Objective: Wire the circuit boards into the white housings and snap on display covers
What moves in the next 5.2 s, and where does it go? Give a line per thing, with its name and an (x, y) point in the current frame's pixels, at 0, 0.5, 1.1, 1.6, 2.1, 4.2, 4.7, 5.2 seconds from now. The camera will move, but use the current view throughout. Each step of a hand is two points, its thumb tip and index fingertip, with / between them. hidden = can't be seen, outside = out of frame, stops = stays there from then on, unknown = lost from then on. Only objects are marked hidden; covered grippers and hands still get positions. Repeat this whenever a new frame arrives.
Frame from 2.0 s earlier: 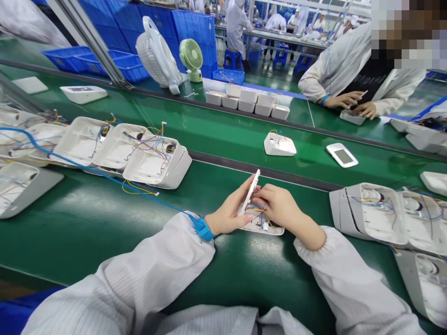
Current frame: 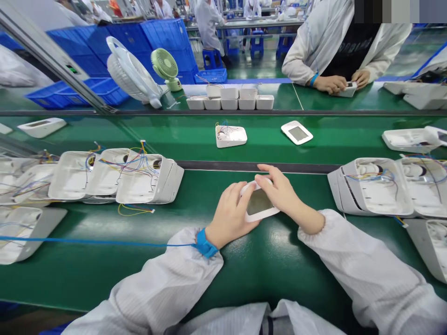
white display cover with circuit board: (259, 201) (257, 208) (257, 208) (248, 192) (242, 198) (250, 122) stops
white wired housing: (262, 208) (252, 195) (252, 194) (250, 195) (241, 190) (251, 129) stops
white display cover with circuit board: (297, 132) (297, 132) (297, 132) (297, 132) (297, 132) (250, 155) (264, 149) (275, 149)
left hand: (262, 221)/(257, 186) (246, 198)/(252, 191) (245, 198)/(250, 189) (231, 187)/(236, 179) (245, 199)/(233, 178) unknown
right hand: (257, 177)/(256, 171) (255, 183)/(253, 180) (255, 183)/(254, 180) (254, 184)/(252, 171) (248, 199)/(244, 185) (265, 162)/(266, 162) (270, 159)/(269, 160) (281, 156)/(284, 150)

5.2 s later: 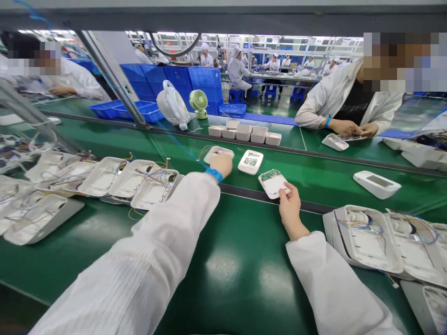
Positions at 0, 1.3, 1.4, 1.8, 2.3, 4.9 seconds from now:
white display cover with circuit board: (274, 183) (238, 215) (236, 214) (232, 216) (234, 220) (237, 219)
right hand: (280, 189)/(284, 184) (262, 223)/(262, 231) (256, 219)/(253, 223) (253, 216)/(255, 216) (248, 231)/(247, 231) unknown

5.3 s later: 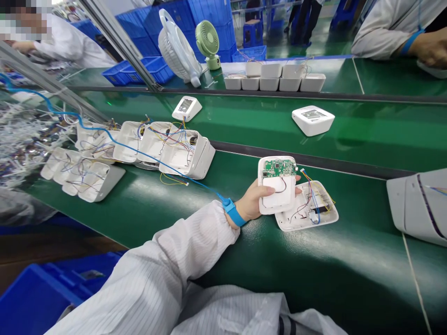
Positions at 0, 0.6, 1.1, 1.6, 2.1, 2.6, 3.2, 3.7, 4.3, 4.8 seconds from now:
left hand: (276, 191)/(294, 178) (275, 191)/(292, 175) (276, 193)/(292, 173) (282, 202)/(290, 185) (284, 203)/(292, 179) (284, 202)/(293, 191) (283, 196)/(292, 185) (284, 198)/(293, 189) (283, 198)/(290, 183) (285, 196)/(292, 184)

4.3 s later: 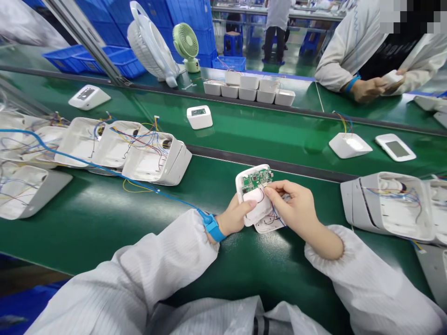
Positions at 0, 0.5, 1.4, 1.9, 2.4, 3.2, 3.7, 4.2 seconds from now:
white display cover with circuit board: (254, 194) (255, 192) (256, 193) (259, 197) (258, 198) (271, 181) (262, 182) (264, 215)
white wired housing: (271, 220) (271, 220) (271, 220) (271, 220) (271, 220) (271, 220) (275, 213) (265, 234)
left hand: (259, 202)/(266, 188) (261, 200)/(268, 189) (260, 202)/(266, 197) (261, 208)/(272, 194) (260, 206)/(271, 195) (260, 198)/(262, 170) (263, 204)/(256, 166) (261, 245)/(271, 192)
right hand: (268, 189)/(266, 192) (267, 188)/(266, 192) (267, 187)/(267, 191) (267, 190)/(266, 167) (267, 190)/(267, 169) (268, 195)/(262, 198) (278, 177)/(274, 171) (275, 158)/(274, 153)

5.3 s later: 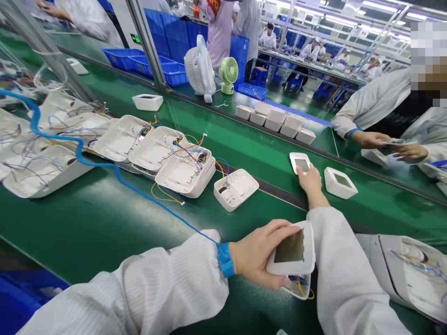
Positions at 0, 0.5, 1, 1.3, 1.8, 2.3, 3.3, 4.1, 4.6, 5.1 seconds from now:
white display cover with circuit board: (291, 248) (292, 250) (293, 249) (293, 250) (285, 235) (282, 232) (281, 224) (284, 225) (287, 226) (283, 223)
white display cover with circuit board: (301, 165) (278, 171) (249, 184) (243, 186) stops
left hand: (289, 294)/(301, 229) (290, 291)/(303, 231) (289, 290)/(303, 230) (290, 288)/(304, 230) (287, 275)/(293, 219) (285, 267)/(289, 217) (284, 252)/(287, 213) (284, 250)/(291, 217) (289, 256)/(288, 211) (287, 252)/(286, 209)
right hand: (294, 169)/(305, 163) (284, 175)/(288, 181) (254, 186)/(260, 198) (261, 196)/(260, 202) (288, 209)/(289, 209) (284, 246)/(279, 244) (279, 229)/(275, 227) (279, 229)/(278, 232) (292, 228)/(292, 228) (296, 256)/(292, 254)

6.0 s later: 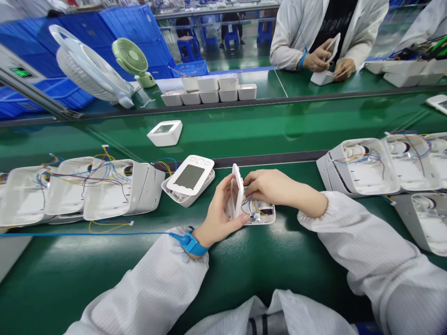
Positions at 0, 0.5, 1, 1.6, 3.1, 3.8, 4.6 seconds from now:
white display cover with circuit board: (237, 192) (254, 207) (260, 208) (245, 198) (243, 190) (235, 194) (248, 167)
white wired housing: (256, 210) (256, 218) (263, 216) (239, 185) (235, 178) (230, 186) (244, 165)
left hand: (248, 217)/(233, 176) (252, 234)/(260, 192) (260, 233)/(257, 186) (232, 190)/(236, 187) (222, 185)/(230, 179) (239, 195)/(219, 174) (229, 193)/(222, 169)
right hand: (251, 195)/(247, 199) (253, 178)/(250, 181) (245, 172)/(244, 176) (246, 176)/(242, 166) (247, 174)/(243, 166) (241, 193)/(236, 177) (260, 159)/(261, 161)

